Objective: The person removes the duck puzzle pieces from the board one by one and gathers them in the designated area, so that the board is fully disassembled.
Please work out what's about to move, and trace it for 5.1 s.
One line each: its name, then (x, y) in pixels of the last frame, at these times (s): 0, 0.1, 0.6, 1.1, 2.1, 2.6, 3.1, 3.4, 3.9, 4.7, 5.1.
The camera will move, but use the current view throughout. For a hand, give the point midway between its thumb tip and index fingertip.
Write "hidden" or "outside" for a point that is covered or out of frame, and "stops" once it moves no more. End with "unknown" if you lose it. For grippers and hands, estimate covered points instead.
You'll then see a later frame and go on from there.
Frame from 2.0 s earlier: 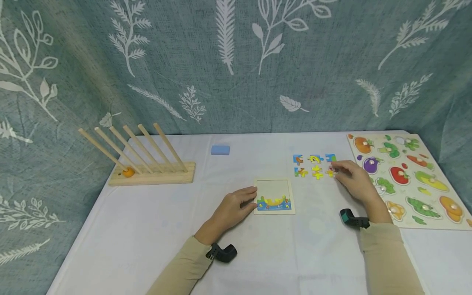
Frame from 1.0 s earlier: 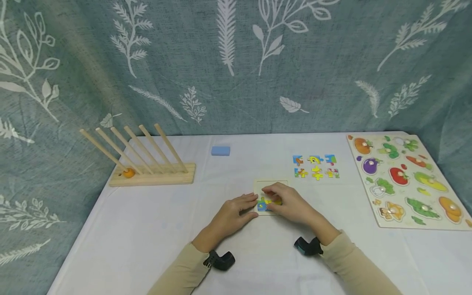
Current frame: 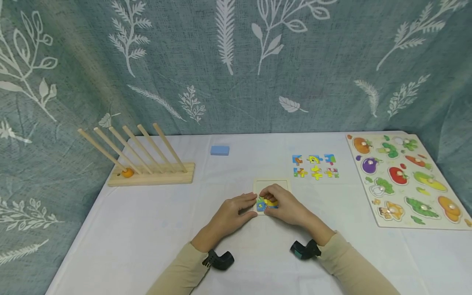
blue and green corner puzzle piece: (262, 205) (262, 205) (261, 205) (261, 204) (299, 187) stops
right hand: (252, 201) (252, 201) (251, 201) (251, 199) (290, 184) (290, 186) (289, 184) (280, 190) (262, 200) stops

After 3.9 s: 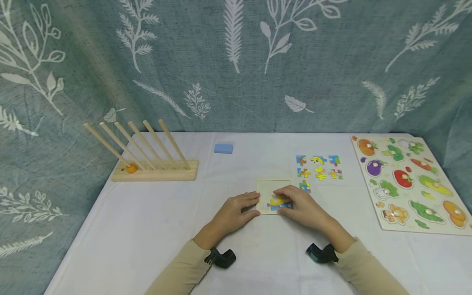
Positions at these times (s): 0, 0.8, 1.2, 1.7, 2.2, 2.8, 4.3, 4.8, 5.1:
yellow and blue edge puzzle piece: (276, 204) (275, 204) (276, 204) (276, 203) (286, 192) (321, 187) stops
right hand: (265, 199) (262, 203) (263, 202) (264, 200) (275, 190) (307, 184) (298, 187) (277, 199) (275, 201)

